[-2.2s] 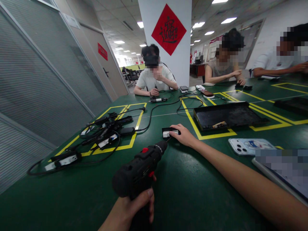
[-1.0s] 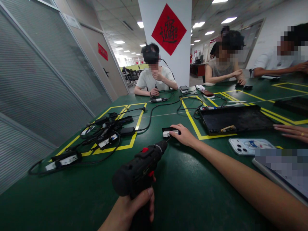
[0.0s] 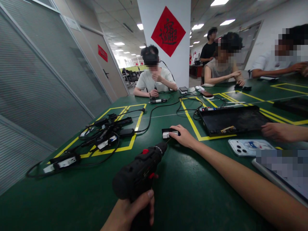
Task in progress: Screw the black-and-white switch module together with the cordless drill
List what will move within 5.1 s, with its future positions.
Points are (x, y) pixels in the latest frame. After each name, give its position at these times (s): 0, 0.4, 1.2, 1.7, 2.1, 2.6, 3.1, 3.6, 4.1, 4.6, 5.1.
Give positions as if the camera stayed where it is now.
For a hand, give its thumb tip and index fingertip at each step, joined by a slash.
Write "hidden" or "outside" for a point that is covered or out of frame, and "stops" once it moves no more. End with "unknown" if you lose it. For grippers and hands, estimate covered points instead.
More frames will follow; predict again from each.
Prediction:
left hand: (155, 187)/(154, 175) (155, 187)/(156, 182) (155, 188)/(155, 178) (154, 187)/(154, 176) (155, 187)/(154, 173) (155, 187)/(154, 173) (154, 186)/(155, 180) (154, 188)/(154, 212) (153, 186)/(155, 176) (153, 186)/(157, 178) (153, 186)/(154, 174)

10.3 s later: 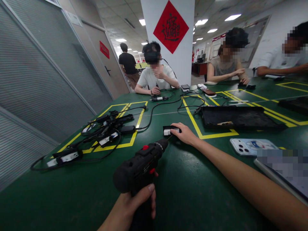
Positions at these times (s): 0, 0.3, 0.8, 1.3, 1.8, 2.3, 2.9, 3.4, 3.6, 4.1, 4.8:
left hand: (153, 181)/(158, 175) (154, 182)/(157, 176) (154, 182)/(158, 191) (152, 181)/(154, 168) (152, 182)/(159, 178) (151, 181)/(157, 174) (151, 180)/(152, 167) (151, 180)/(153, 169) (152, 181)/(157, 174) (155, 181)/(160, 175) (153, 180)/(159, 173)

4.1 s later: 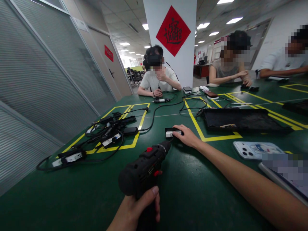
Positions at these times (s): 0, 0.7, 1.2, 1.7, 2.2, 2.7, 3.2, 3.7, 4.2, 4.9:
left hand: (157, 183)/(162, 177) (155, 182)/(162, 175) (155, 182)/(161, 175) (156, 182)/(160, 177) (157, 184)/(160, 178) (159, 185)/(158, 173) (160, 186)/(161, 181) (160, 186)/(163, 193) (161, 186)/(161, 209) (160, 185)/(160, 177)

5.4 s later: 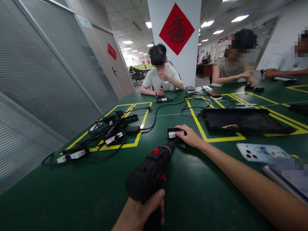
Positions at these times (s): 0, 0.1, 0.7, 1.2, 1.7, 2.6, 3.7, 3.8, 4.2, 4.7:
left hand: (165, 186)/(166, 184) (165, 185)/(165, 180) (165, 186)/(162, 173) (163, 187)/(161, 170) (164, 187)/(164, 172) (164, 187)/(167, 179) (164, 190)/(165, 175) (164, 192)/(164, 176) (167, 194)/(171, 190) (165, 192)/(165, 178)

